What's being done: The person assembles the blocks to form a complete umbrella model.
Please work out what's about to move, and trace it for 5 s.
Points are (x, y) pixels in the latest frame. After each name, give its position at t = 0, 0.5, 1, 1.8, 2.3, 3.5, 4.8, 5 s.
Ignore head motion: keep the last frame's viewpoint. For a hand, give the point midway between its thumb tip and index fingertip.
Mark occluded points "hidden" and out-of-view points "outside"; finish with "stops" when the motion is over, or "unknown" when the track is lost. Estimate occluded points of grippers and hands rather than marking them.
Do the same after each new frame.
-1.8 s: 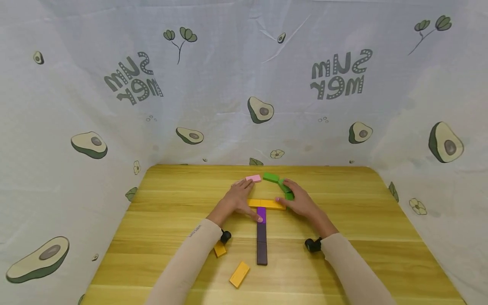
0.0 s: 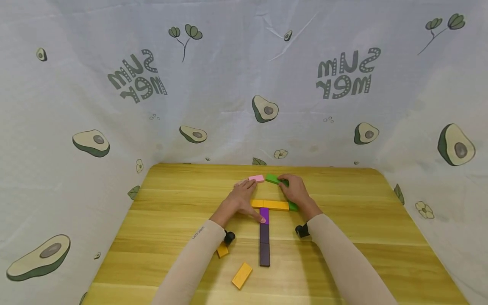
right hand: (288, 181) (288, 181) (301, 187) (299, 196) (301, 198) (277, 238) stops

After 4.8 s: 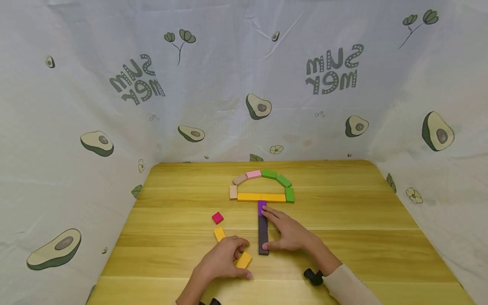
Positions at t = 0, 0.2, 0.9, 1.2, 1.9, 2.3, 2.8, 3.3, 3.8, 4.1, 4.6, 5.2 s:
yellow rectangular block: (243, 261) (243, 260) (247, 258) (252, 258) (256, 260) (256, 259) (255, 260) (256, 260) (257, 261) stops
left hand: (260, 263) (258, 264) (260, 263) (265, 264) (269, 266) (268, 266) (269, 266) (269, 265) (270, 265) (268, 259) (241, 241) (237, 241)

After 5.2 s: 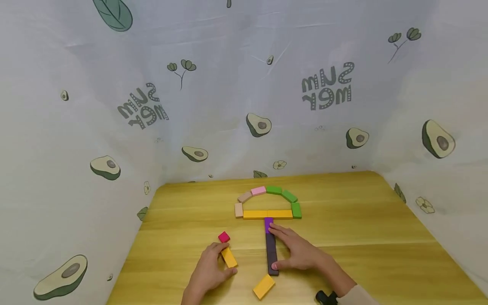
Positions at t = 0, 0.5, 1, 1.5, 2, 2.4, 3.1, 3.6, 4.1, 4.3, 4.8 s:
yellow rectangular block: (229, 258) (230, 257) (239, 266) (242, 270) (243, 273) (243, 274) stops
left hand: (242, 258) (244, 259) (252, 270) (257, 274) (258, 277) (259, 277) (260, 278) (260, 278) (257, 269) (247, 255) (233, 236)

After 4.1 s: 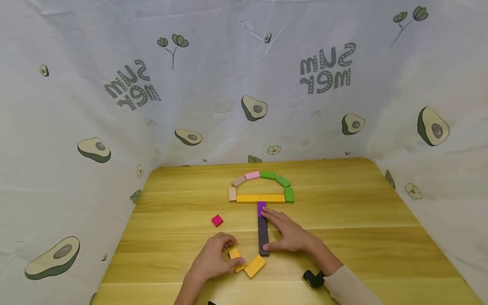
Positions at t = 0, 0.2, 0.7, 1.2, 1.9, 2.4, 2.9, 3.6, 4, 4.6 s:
small red square block: (217, 220) (217, 220) (217, 220) (217, 220) (221, 224) (231, 236) (233, 241) (232, 244) (233, 243) hidden
left hand: (249, 253) (240, 240) (226, 221) (227, 223) (231, 226) (241, 237) (244, 239) stops

